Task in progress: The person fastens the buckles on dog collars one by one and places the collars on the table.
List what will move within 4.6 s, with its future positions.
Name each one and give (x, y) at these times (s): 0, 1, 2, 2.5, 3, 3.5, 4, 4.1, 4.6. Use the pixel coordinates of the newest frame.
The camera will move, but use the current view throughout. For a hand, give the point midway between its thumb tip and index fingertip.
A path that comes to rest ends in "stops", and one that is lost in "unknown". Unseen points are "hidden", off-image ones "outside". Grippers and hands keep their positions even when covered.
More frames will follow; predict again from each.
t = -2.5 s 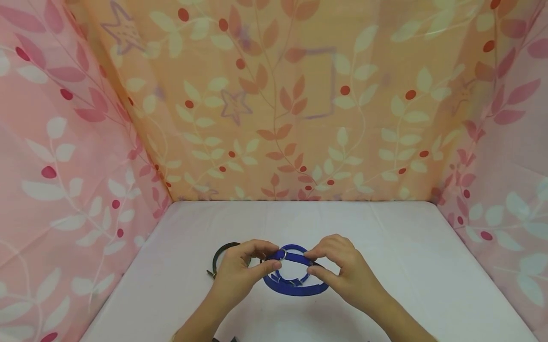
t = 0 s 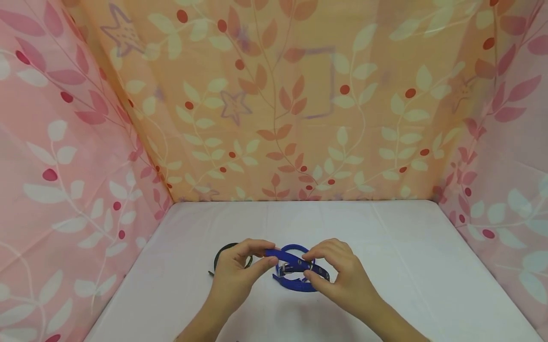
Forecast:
blue dog collar: (301, 272) (310, 285) (296, 285) (295, 287) (293, 287) (294, 282) (297, 285) (297, 284) (300, 280)
left hand: (276, 255) (299, 274) (298, 271) (298, 270) (297, 273) (296, 270) (294, 269) (293, 269) (283, 261)
right hand: (303, 269) (309, 264) (312, 267) (314, 271) (311, 274) (307, 269) stops

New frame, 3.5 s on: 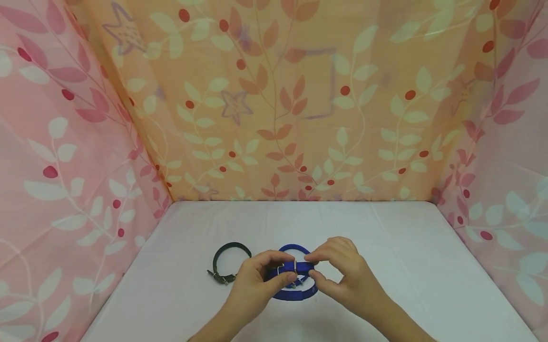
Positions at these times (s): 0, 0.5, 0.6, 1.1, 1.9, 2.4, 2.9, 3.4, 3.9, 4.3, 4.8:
left hand: (295, 270) (293, 268) (293, 268) (283, 260) (293, 264) (297, 267) (297, 269) (295, 267) (299, 273) (289, 262) (291, 268)

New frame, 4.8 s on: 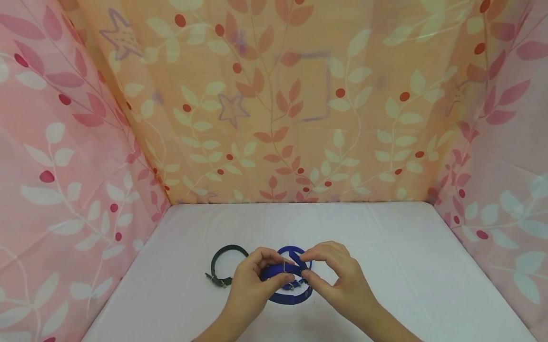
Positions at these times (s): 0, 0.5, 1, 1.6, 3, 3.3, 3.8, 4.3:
blue dog collar: (288, 282) (287, 281) (283, 278) (282, 283) (282, 275) (283, 271) (289, 263) (293, 255)
left hand: (288, 269) (292, 270) (287, 265) (290, 270) (284, 266) (278, 262) (275, 257) (275, 247)
right hand: (301, 267) (305, 266) (306, 267) (306, 275) (301, 272) (303, 276) (310, 266) (313, 263)

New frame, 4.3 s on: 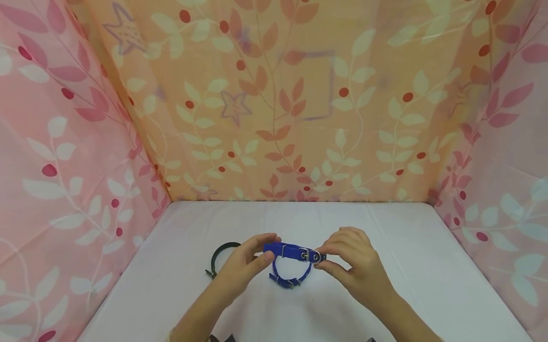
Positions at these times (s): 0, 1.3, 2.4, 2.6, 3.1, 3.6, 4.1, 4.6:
blue dog collar: (295, 254) (299, 253) (332, 251) (339, 252) (345, 259) (347, 262) stops
left hand: (276, 245) (275, 248) (313, 248) (320, 249) (329, 254) (332, 259) (332, 263) (332, 264)
right hand: (315, 261) (319, 252) (352, 250) (358, 253) (361, 261) stops

